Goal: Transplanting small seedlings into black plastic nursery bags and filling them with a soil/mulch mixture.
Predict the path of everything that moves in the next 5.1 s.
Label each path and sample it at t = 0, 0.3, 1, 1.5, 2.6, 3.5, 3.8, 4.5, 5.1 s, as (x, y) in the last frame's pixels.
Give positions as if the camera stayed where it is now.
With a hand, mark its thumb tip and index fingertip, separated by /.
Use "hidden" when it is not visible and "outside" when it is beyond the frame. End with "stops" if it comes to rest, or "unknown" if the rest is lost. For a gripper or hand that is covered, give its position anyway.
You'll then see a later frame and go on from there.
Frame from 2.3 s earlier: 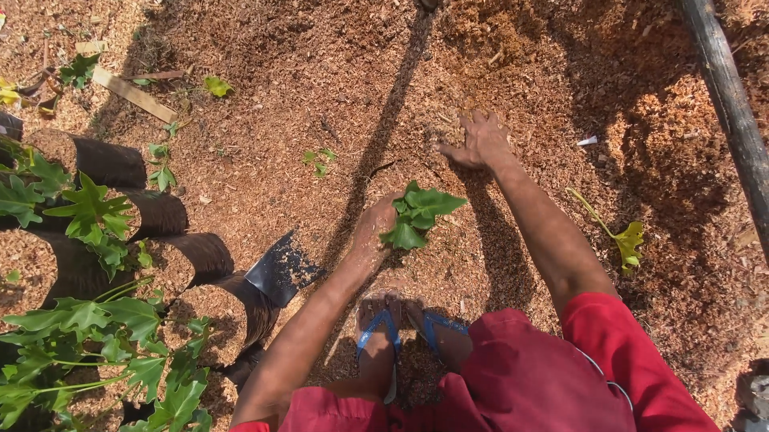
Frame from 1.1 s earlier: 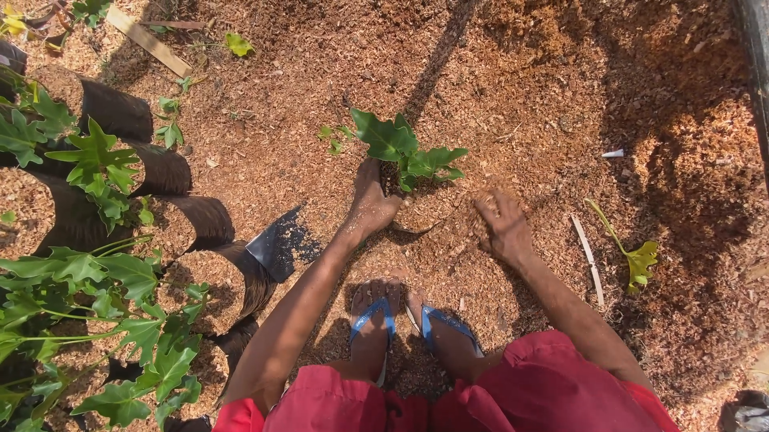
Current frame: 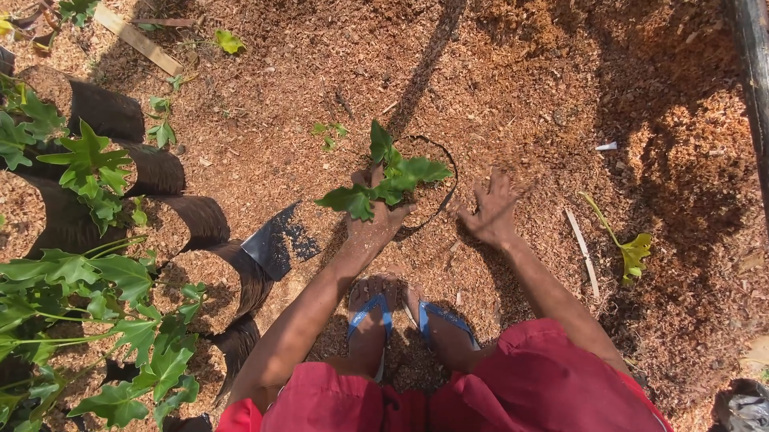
black nursery bag with leafy seedling: (412, 190) (416, 187) (419, 198) (404, 187) (414, 181) (420, 175) (418, 197) (425, 178) (426, 177)
left hand: (405, 197)/(389, 172) (424, 211)/(429, 194) (413, 209)/(420, 186) (397, 201)/(396, 184) (385, 166)/(376, 146) (411, 196)/(397, 158) (410, 216)/(413, 206) (406, 209)/(408, 203) (403, 217)/(395, 207)
right hand: (458, 206)/(479, 179) (474, 180)/(490, 148) (462, 191)/(457, 176) (435, 161)/(431, 152) (462, 115)/(454, 119) (492, 185)/(511, 154) (428, 135)/(415, 116) (499, 187)/(524, 154) (541, 142)/(547, 136)

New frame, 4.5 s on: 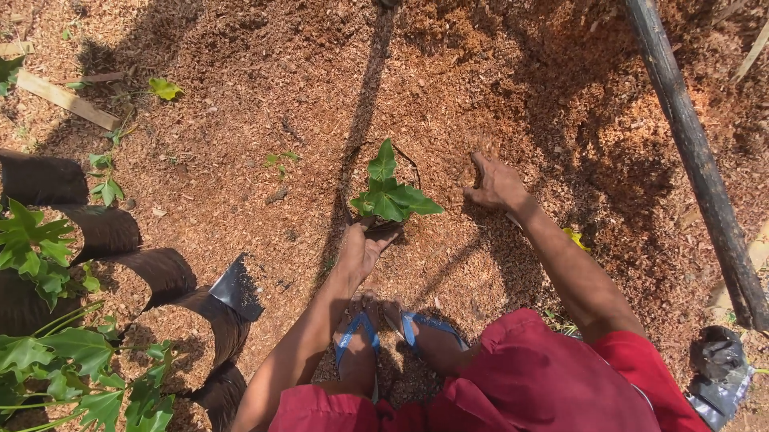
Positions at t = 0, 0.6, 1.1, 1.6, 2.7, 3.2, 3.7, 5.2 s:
left hand: (372, 225)/(374, 217) (371, 233)/(362, 224) (371, 219)/(367, 207) (389, 226)/(362, 207) (387, 212)/(346, 182) (393, 182)/(379, 168) (344, 183)/(341, 142) (343, 180)/(336, 162)
right hand: (457, 188)/(474, 153) (487, 139)/(491, 133) (501, 113)/(535, 98) (487, 148)/(497, 133) (569, 93)/(575, 88) (469, 144)/(487, 138) (444, 163)/(447, 150) (445, 150)/(442, 144)

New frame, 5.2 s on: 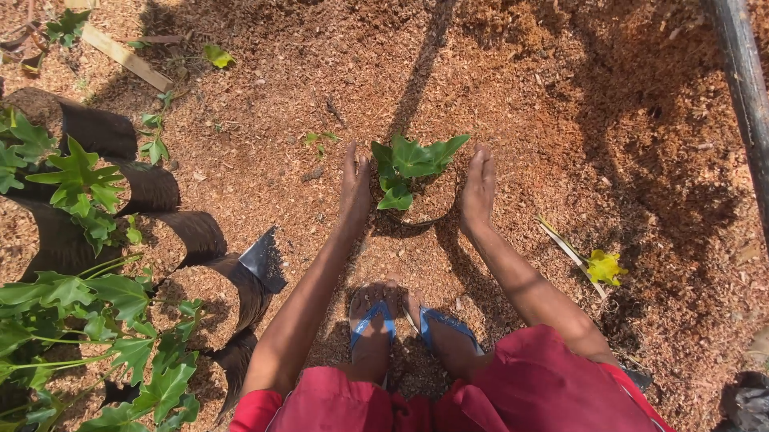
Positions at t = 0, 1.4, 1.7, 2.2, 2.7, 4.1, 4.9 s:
black nursery bag with leafy seedling: (415, 190) (407, 182) (406, 184) (400, 190) (408, 196) outside outside
left hand: (372, 168)/(367, 148) (390, 183)/(412, 163) (407, 195)/(412, 167) (364, 169)/(369, 159) (356, 171)/(365, 183) outside outside
right hand: (480, 150)/(478, 143) (466, 106)/(472, 104) (417, 131)/(408, 125) (446, 157)/(442, 162) (436, 155)/(431, 172) outside outside

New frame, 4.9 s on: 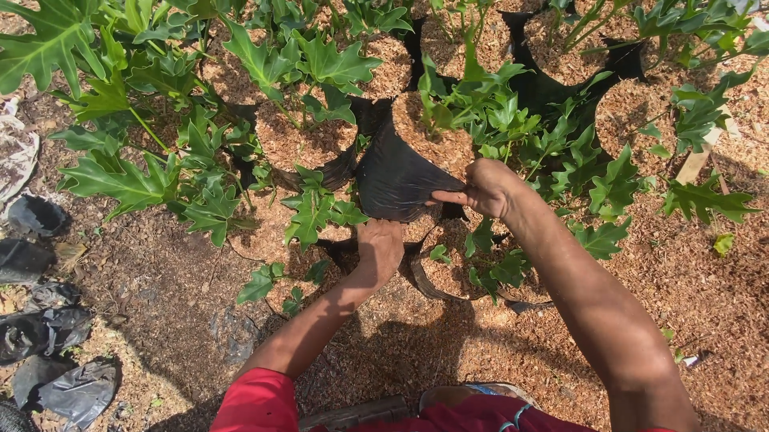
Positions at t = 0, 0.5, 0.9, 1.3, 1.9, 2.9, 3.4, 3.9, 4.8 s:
black nursery bag with leafy seedling: (415, 156) (419, 143) (430, 145) (430, 145) (430, 145) (430, 145) hidden hidden hidden
black plastic nursery bag: (551, 295) (551, 295) (551, 295) (551, 295) (659, 338) (694, 426) outside outside (651, 430)
folded black plastic bags: hidden hidden hidden hidden hidden (734, 392) (669, 379) (730, 423) (730, 423)
left hand: (381, 221)/(381, 205) (404, 214)/(405, 193) (394, 206)/(392, 194) (560, 361)/(574, 345) (661, 322)/(640, 318) outside/(709, 429) (648, 379)/(654, 335) (700, 417)/(699, 412) (647, 415)/(647, 403)
right hand: (464, 179)/(466, 169) (454, 160)/(460, 146) (556, 217)/(539, 202) (625, 393)/(616, 376) (678, 411)/(687, 407) outside outside outside outside

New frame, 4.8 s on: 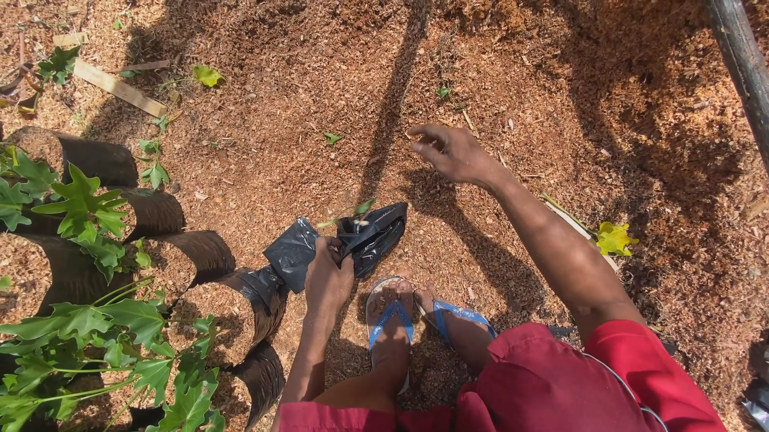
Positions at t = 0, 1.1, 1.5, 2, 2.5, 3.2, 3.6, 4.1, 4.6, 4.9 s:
black plastic nursery bag: (373, 236) (369, 198) (321, 164) (413, 180) (370, 177) (417, 207) (403, 205) (394, 208) (404, 200) (393, 207)
left hand: (349, 257)/(341, 249) (337, 184)/(327, 184) (330, 151)/(325, 138) (393, 177)/(385, 177) (331, 142)/(332, 143) (396, 216)/(368, 194) (389, 171)/(375, 174) (371, 200)/(351, 162) (352, 193)/(357, 197) (375, 176)/(368, 176)
right hand: (421, 145)/(414, 138) (397, 284)/(379, 268) (481, 159)/(464, 148) (482, 184)/(466, 148) (365, 290)/(344, 264) (487, 211)/(469, 201) (441, 174)/(434, 179) (404, 229)/(400, 222) (419, 209)/(405, 201) (405, 198)/(393, 190)

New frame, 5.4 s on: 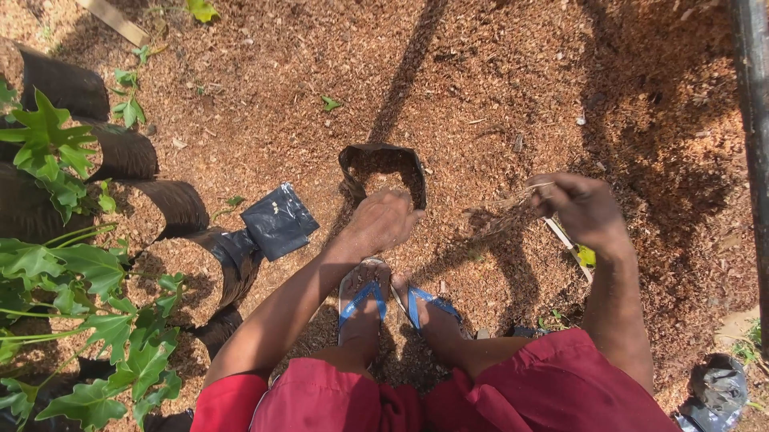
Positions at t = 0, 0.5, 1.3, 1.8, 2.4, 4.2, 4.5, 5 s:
black plastic nursery bag: (382, 178) (389, 183) (380, 186) (379, 186) (396, 175) (392, 166) (397, 169) (400, 170)
small light green seedling: hidden hidden hidden hidden hidden (348, 160) (378, 166) hidden
left hand: (412, 221)/(402, 212) (399, 191)/(398, 201) (380, 223)/(371, 210) (361, 223)/(359, 224) (369, 178)/(336, 147) (335, 198)/(359, 191) (387, 219)/(381, 215) (359, 163)/(352, 140)
right hand: (540, 188)/(531, 179) (458, 102)/(455, 74) (441, 234)/(442, 197) (401, 147)/(400, 143) (385, 192)/(382, 185) (387, 189)/(389, 181) (400, 175)/(405, 184) (380, 173)/(387, 184)

